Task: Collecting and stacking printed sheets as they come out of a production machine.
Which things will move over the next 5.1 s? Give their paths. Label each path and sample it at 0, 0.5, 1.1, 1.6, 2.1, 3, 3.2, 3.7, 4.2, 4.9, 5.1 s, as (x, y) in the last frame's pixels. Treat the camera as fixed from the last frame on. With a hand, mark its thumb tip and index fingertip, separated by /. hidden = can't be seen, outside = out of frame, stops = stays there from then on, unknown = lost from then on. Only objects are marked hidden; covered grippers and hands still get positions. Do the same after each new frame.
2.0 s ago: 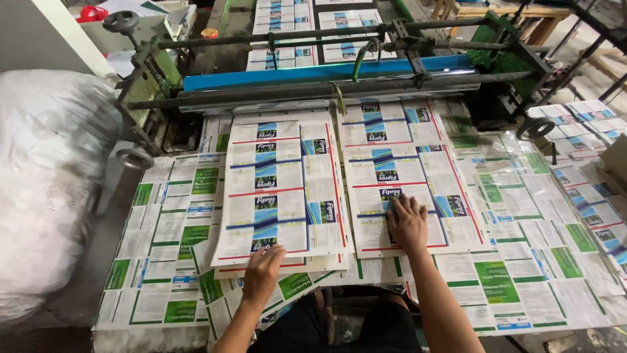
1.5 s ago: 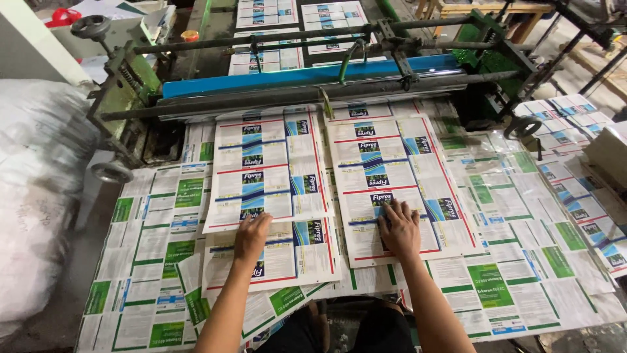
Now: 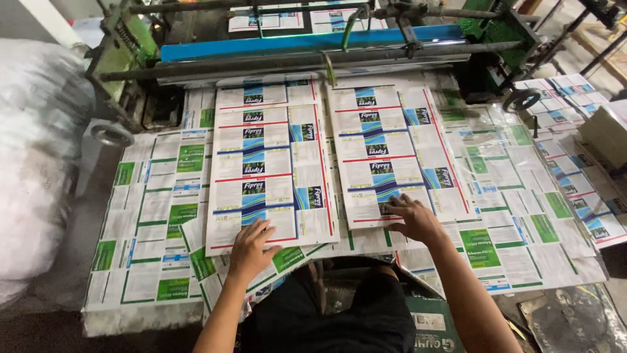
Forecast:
printed Fipros sheet: (269, 176) (269, 176) (269, 176) (269, 176) (269, 176) (279, 148) (279, 132) (274, 113) (273, 85) stops
printed Fipros sheet: (394, 152) (398, 157) (400, 152) (386, 124) (386, 104) (385, 83) (385, 83) (385, 83) (385, 83) hidden hidden
printed Fipros sheet: hidden (420, 159) (420, 159) (420, 159) (420, 159) (420, 159) (420, 159) (420, 159) (420, 159) (413, 147) (411, 128)
left hand: (280, 246)/(274, 228) (279, 246)/(274, 233) (276, 243)/(271, 236) (274, 246)/(270, 235) (272, 242)/(271, 236) (267, 219)/(272, 212) (264, 205)/(271, 199) (278, 192)/(280, 189) (289, 250)/(285, 231) (288, 242)/(286, 227) (288, 242)/(286, 226)
right hand: (387, 227)/(384, 206) (398, 208)/(397, 209) (410, 223)/(395, 212) (394, 186)/(383, 179) (385, 186)/(385, 166) (381, 187)/(390, 171) (382, 187)/(390, 171) (386, 195)/(389, 189) (395, 231)/(394, 206) (411, 219)/(394, 210) (409, 205)/(396, 196)

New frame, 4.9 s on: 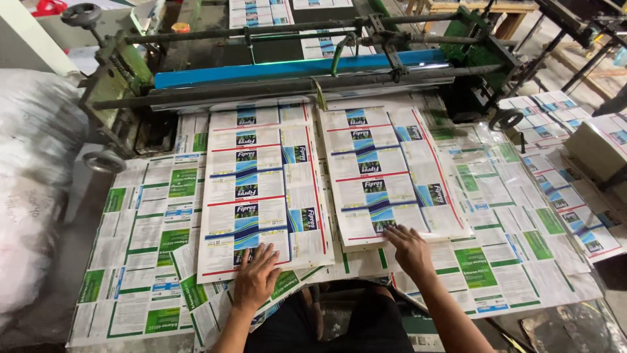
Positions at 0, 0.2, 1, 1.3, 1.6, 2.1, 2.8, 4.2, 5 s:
printed Fipros sheet: (263, 196) (263, 196) (262, 197) (258, 186) (263, 182) (261, 156) (259, 131) stops
printed Fipros sheet: (390, 172) (388, 153) (379, 122) (365, 103) (365, 103) (365, 103) (365, 103) hidden hidden
printed Fipros sheet: hidden (393, 188) (393, 188) (393, 188) (393, 188) (393, 188) (393, 188) (386, 150) (378, 128)
left hand: (279, 267)/(277, 251) (280, 266)/(277, 250) (270, 254)/(269, 256) (257, 227)/(260, 226) (266, 252)/(273, 242) (262, 212)/(269, 204) (276, 261)/(273, 243) (273, 265)/(270, 253) (271, 262)/(270, 253)
right hand: (401, 238)/(384, 230) (399, 225)/(386, 215) (390, 195)/(386, 178) (390, 193)/(386, 182) (389, 194)/(387, 183) (389, 192)/(386, 180) (381, 245)/(379, 220) (391, 222)/(381, 213) (383, 202)/(375, 185)

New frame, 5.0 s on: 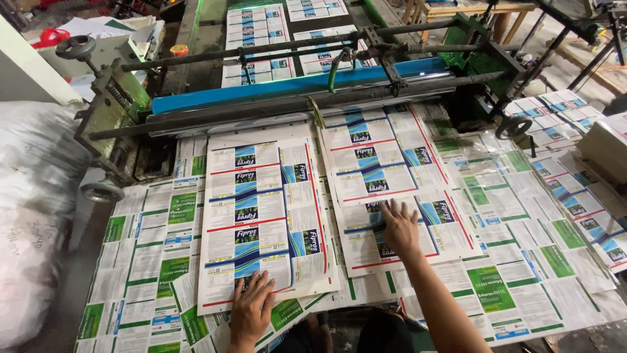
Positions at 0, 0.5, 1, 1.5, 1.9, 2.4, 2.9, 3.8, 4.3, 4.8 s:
printed Fipros sheet: (263, 218) (259, 219) (256, 209) (260, 214) (257, 190) (254, 169) (234, 156) stops
printed Fipros sheet: (380, 152) (368, 139) (368, 139) (368, 139) (368, 139) hidden hidden hidden hidden hidden
printed Fipros sheet: (404, 230) (404, 230) (404, 230) (404, 230) (404, 230) (404, 230) (404, 230) (361, 206) (367, 176) (372, 154)
left hand: (273, 291)/(272, 280) (254, 257)/(256, 260) (260, 285)/(267, 271) (271, 284)/(276, 273) (269, 257)/(273, 248) (264, 230)/(269, 217) (273, 295)/(265, 273) (270, 291)/(264, 290) stops
right hand: (389, 221)/(381, 203) (385, 223)/(389, 207) (384, 222)/(389, 206) (384, 223)/(389, 206) (384, 221)/(389, 206) (384, 222)/(389, 206) (389, 270)/(385, 237) (408, 253)/(391, 246) (391, 239)/(380, 228) (383, 221)/(372, 200)

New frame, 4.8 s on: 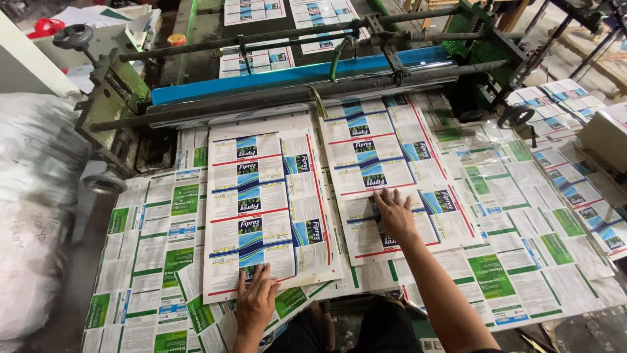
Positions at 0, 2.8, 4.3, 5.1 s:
printed Fipros sheet: (407, 222) (222, 170) (371, 130) (362, 105)
printed Fipros sheet: hidden hidden (278, 194) (250, 169)
left hand: (276, 282)/(272, 283) (225, 299)/(216, 286) (260, 247)/(262, 244) (264, 251)/(270, 241)
right hand: (386, 213)/(375, 192) (266, 232)/(254, 229) (376, 205)/(380, 188) (378, 205)/(382, 189)

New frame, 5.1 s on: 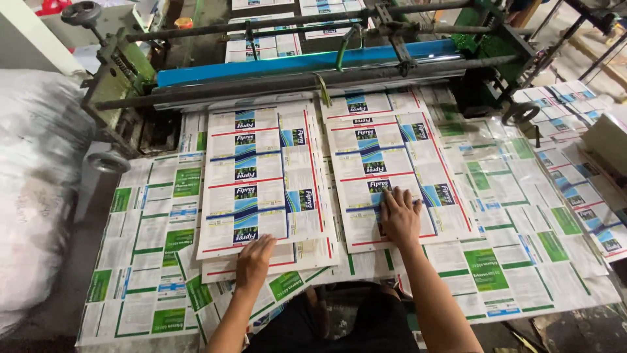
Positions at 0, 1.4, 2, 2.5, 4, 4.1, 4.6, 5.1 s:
printed Fipros sheet: (261, 176) (316, 41) (316, 41) (316, 41) hidden hidden hidden hidden
printed Fipros sheet: (394, 178) (411, 167) (413, 142) (398, 140) (380, 101) (380, 101) (380, 101) hidden
printed Fipros sheet: (279, 259) (279, 259) (279, 259) (279, 259) (274, 165) (274, 157) (268, 137) (265, 120)
printed Fipros sheet: hidden hidden hidden (438, 174) (438, 174) (438, 174) (438, 174) (397, 175)
left hand: (267, 247)/(273, 238) (279, 268)/(277, 246) (282, 237)/(282, 226) (281, 261)/(281, 249) (277, 235)/(283, 228) (277, 225)/(283, 218) (282, 220)/(284, 212) (288, 270)/(283, 248)
right hand: (383, 204)/(387, 188) (399, 233)/(394, 226) (408, 218)/(394, 206) (398, 203)/(387, 193) (388, 205)/(399, 188) (388, 205)/(398, 188) (387, 226)/(386, 207) (402, 232)/(395, 230)

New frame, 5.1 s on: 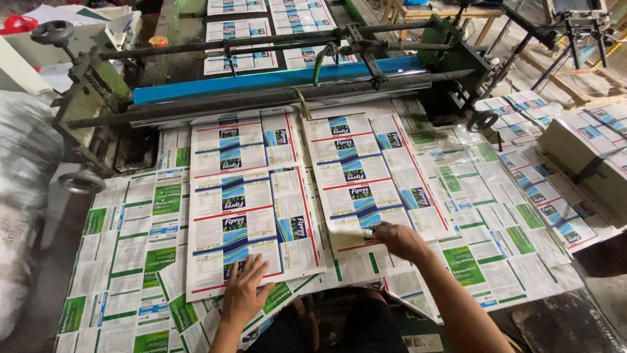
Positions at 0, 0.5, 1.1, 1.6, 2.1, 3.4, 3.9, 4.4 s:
printed Fipros sheet: (370, 176) (375, 167) (368, 147) (369, 145) (365, 131) (308, 46) stops
printed Fipros sheet: (253, 226) (253, 226) (253, 226) (253, 226) (253, 226) (247, 168) (242, 154) (238, 143)
left hand: (272, 282)/(266, 260) (273, 278)/(267, 259) (275, 278)/(267, 260) (274, 279)/(267, 260) (269, 276)/(266, 264) (252, 239)/(258, 232) (256, 222)/(259, 213) (273, 284)/(266, 256)
right hand: (381, 236)/(375, 234) (381, 240)/(368, 231) (375, 225)/(364, 214) (368, 209)/(358, 198) (363, 211)/(356, 191) (365, 206)/(357, 192) (364, 207)/(359, 198) (370, 255)/(365, 226)

